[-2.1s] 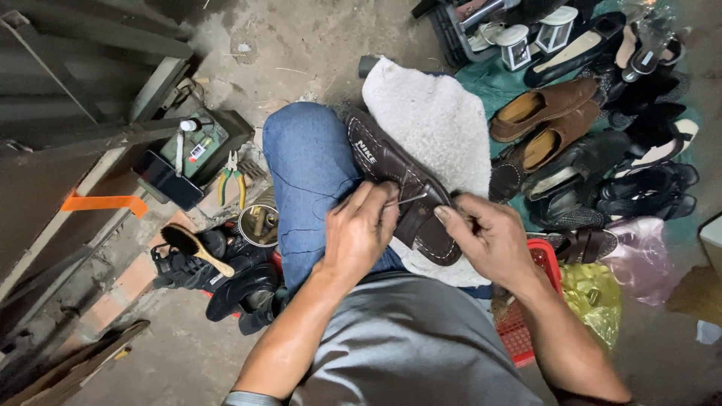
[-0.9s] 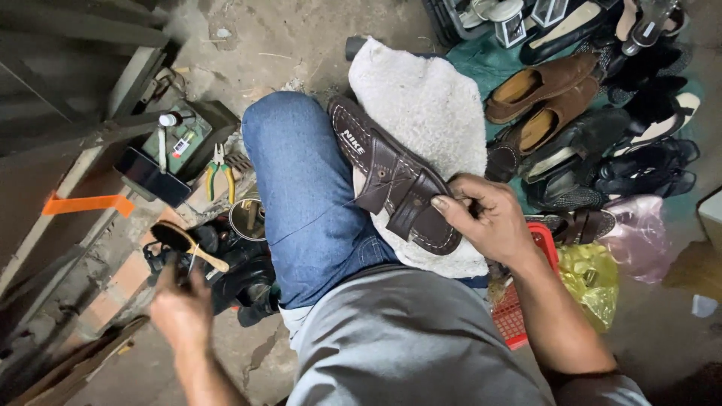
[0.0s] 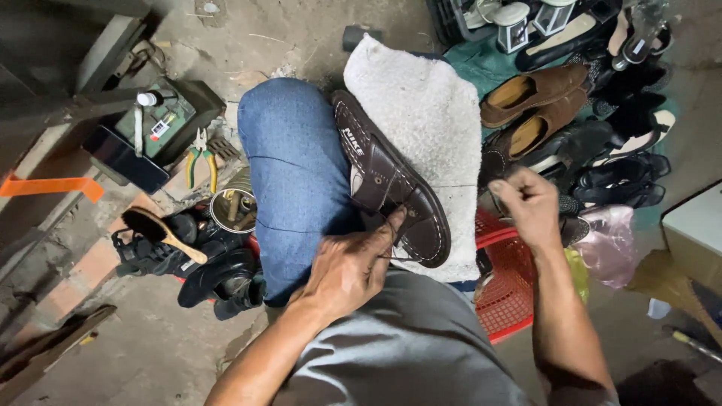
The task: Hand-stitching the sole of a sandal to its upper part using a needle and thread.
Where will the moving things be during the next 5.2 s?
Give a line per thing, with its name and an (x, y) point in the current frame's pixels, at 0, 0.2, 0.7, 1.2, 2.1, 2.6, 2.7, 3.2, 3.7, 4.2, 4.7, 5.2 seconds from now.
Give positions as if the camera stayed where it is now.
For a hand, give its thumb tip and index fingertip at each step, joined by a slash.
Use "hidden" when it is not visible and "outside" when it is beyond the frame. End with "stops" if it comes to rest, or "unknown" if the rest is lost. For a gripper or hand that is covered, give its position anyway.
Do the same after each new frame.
dark brown Nike sandal: (391, 180) (391, 180) (394, 185) (404, 177) (423, 183) (423, 179) (423, 178) (427, 176) (408, 169) stops
stitching awl: (386, 226) (385, 225) (384, 229) (408, 242) (214, 225) (412, 252) (419, 246) (425, 231) (431, 238) (336, 227) (428, 218) (435, 196)
black thread: (453, 186) (452, 189) (289, 165) (289, 165) (299, 191) (322, 200) (327, 197) (332, 196) (316, 196) (327, 193) stops
left hand: (380, 246)/(400, 220) (381, 247)/(402, 221) (384, 246)/(404, 225) (401, 227)/(421, 206) (229, 235)/(206, 204) (437, 254)/(440, 207) (440, 248)/(439, 206) (448, 243)/(451, 219) (448, 249)/(456, 217) (345, 256)/(330, 203) (421, 229)/(440, 194) (417, 231)/(437, 194)
right hand: (496, 185)/(505, 196) (514, 193)/(512, 213) (425, 275)/(440, 204) (444, 276)/(454, 232) (490, 207)/(487, 187) (473, 213)/(479, 188) (472, 214)/(478, 189) (481, 225)/(495, 173) (439, 241)/(486, 169) (441, 233)/(484, 169) stops

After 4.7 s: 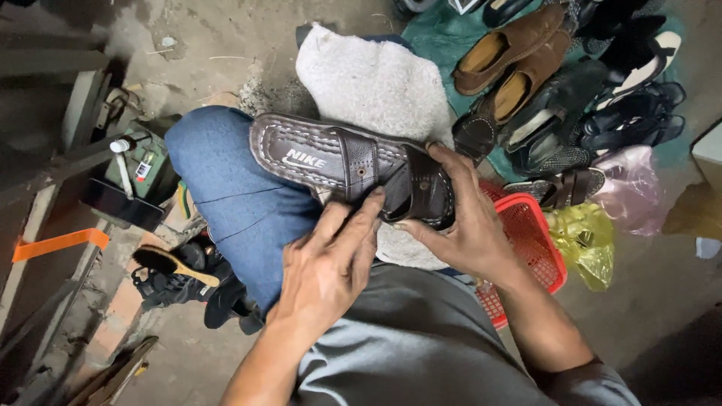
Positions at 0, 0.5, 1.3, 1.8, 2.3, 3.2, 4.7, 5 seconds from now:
dark brown Nike sandal: (355, 167) (356, 167) (363, 179) (353, 172) (355, 163) (319, 208) (319, 218) (310, 226)
stitching awl: (375, 217) (382, 191) hidden hidden hidden (325, 195) (234, 253) (255, 246)
black thread: (248, 220) (248, 220) (248, 220) (248, 220) (248, 220) (369, 182) (276, 225) (283, 215)
left hand: (372, 228)/(380, 190) (373, 229)/(381, 190) (335, 240)/(353, 190) (329, 231)/(344, 196) (342, 220)/(346, 191) (292, 225)/(307, 213) (250, 254)/(233, 275) (262, 252)/(248, 267)
right hand: (403, 224)/(431, 150) (404, 222)/(430, 148) (394, 235)/(416, 160) (385, 232)/(380, 189) (395, 221)/(385, 172) (395, 167)/(395, 142) (355, 233)/(346, 249) (390, 298)/(376, 307)

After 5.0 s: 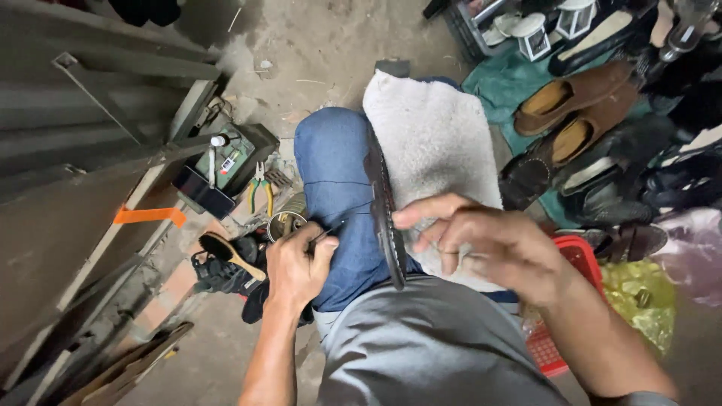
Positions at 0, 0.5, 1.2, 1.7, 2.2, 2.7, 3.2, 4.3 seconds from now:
dark brown Nike sandal: (385, 209) (385, 209) (386, 199) (418, 194) (415, 189) (414, 189) (413, 186) (420, 189)
stitching awl: (324, 235) (317, 250) (334, 242) (379, 212) (420, 221) (410, 222) (425, 223) (294, 234)
black thread: (352, 212) (332, 200) (349, 212) (313, 195) (320, 194) (319, 196) (317, 199) (341, 220)
left hand: (332, 239)/(312, 254) (339, 249)/(327, 268) (360, 238)/(357, 256) (403, 204)/(387, 218) (404, 217)/(420, 198) (396, 217)/(411, 213) (413, 218)/(425, 210) (306, 225)/(299, 206)
right hand: (470, 265)/(450, 279) (355, 210)/(362, 213) (394, 246)/(391, 200) (461, 208)/(475, 228) (460, 207)/(481, 229) (461, 209)/(486, 231) (465, 204)/(487, 228) (467, 196)/(488, 218)

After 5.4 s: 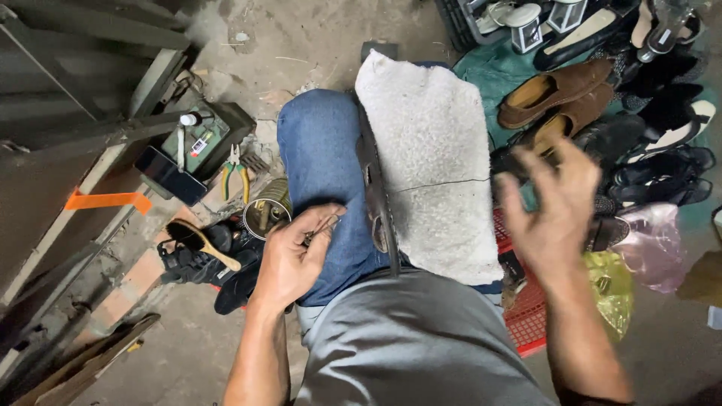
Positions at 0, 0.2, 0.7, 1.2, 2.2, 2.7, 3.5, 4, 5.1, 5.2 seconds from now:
dark brown Nike sandal: (378, 192) (378, 192) (378, 192) (414, 184) (423, 169) (426, 171) (434, 171) (427, 174) (422, 162) (422, 161)
stitching awl: (320, 229) (331, 223) (349, 222) (388, 221) (407, 231) (448, 200) (473, 185) hidden hidden hidden
left hand: (324, 232)/(339, 212) (340, 223)/(347, 209) (352, 224)/(367, 208) (400, 215)/(417, 206) (426, 234)/(438, 196) (427, 233)/(448, 199) (453, 222)/(473, 199) (432, 225)/(444, 196) (413, 208)/(417, 183) (409, 212)/(409, 189)
right hand: (502, 177)/(520, 153) (405, 203)/(406, 165) (385, 300)/(387, 195) (448, 288)/(454, 217) (455, 234)/(500, 162) (461, 229)/(495, 155) (464, 223)/(494, 148) (446, 232)/(469, 165) (432, 212)/(454, 184) (434, 211)/(454, 183)

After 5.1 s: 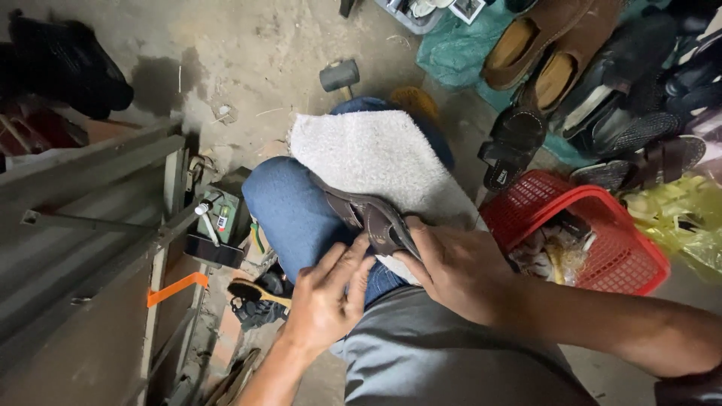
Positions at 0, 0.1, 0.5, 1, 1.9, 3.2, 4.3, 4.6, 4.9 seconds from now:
dark brown Nike sandal: (365, 217) (366, 216) (363, 224) (361, 226) (351, 259) (342, 271) (341, 266) (337, 291) (337, 291)
stitching awl: hidden hidden hidden hidden (362, 244) (326, 266) (285, 287) (281, 290) (295, 289)
black thread: hidden hidden hidden hidden hidden (423, 225) (334, 270) (319, 278) (324, 277)
left hand: (369, 265)/(368, 237) (371, 267)/(371, 238) (354, 255)/(369, 240) (370, 263)/(374, 241) (333, 270)/(346, 263) (335, 276)/(329, 268) (308, 278)/(291, 297) (293, 285)/(287, 302) (311, 288)/(299, 298)
right hand: (395, 258)/(406, 225) (396, 257)/(406, 224) (396, 259)/(403, 227) (393, 262)/(404, 229) (349, 328)/(363, 249) (364, 290)/(346, 263) (353, 357)/(314, 276) (376, 267)/(354, 259) (376, 285)/(359, 281)

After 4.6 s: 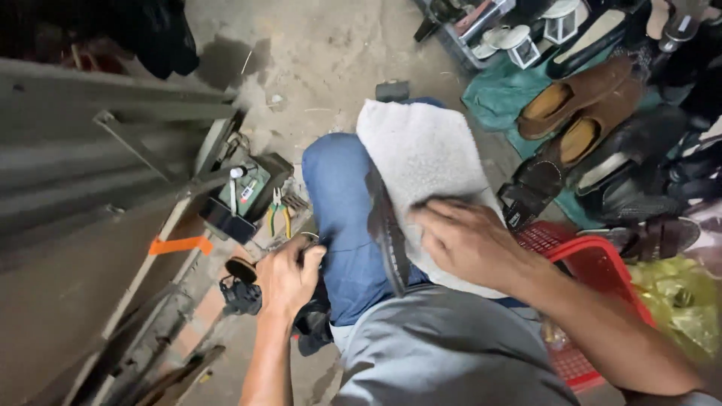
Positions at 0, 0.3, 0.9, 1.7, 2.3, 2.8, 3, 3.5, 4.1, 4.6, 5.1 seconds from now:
dark brown Nike sandal: (386, 231) (386, 231) (386, 231) (421, 216) (421, 206) (418, 203) (417, 204) (422, 208) (384, 226) stops
stitching awl: (307, 248) (327, 245) (317, 250) (372, 244) (393, 216) (421, 232) (425, 232) (341, 274) (217, 301) (348, 248) (360, 236)
black thread: (344, 248) (356, 240) (355, 245) (389, 234) (411, 207) (417, 229) (419, 229) (398, 225) (342, 241) (461, 214) (427, 199)
left hand: (322, 244)/(307, 264) (345, 244)/(324, 258) (342, 253)/(337, 242) (373, 247)/(360, 268) (400, 215)/(413, 206) (402, 227)/(420, 220) (410, 227)/(421, 208) (360, 278)/(356, 283) (227, 296)/(213, 295) (362, 248)/(371, 231) (372, 229)/(385, 227)
right hand: (419, 228)/(400, 218) (425, 235)/(408, 230) (354, 222)/(356, 222) (436, 235)/(443, 217) (483, 213)/(480, 228) (477, 213)/(478, 232) (475, 212)/(479, 232) (453, 222)/(472, 235) (439, 236)/(426, 224) (509, 213)/(487, 211) (487, 248)/(478, 265)

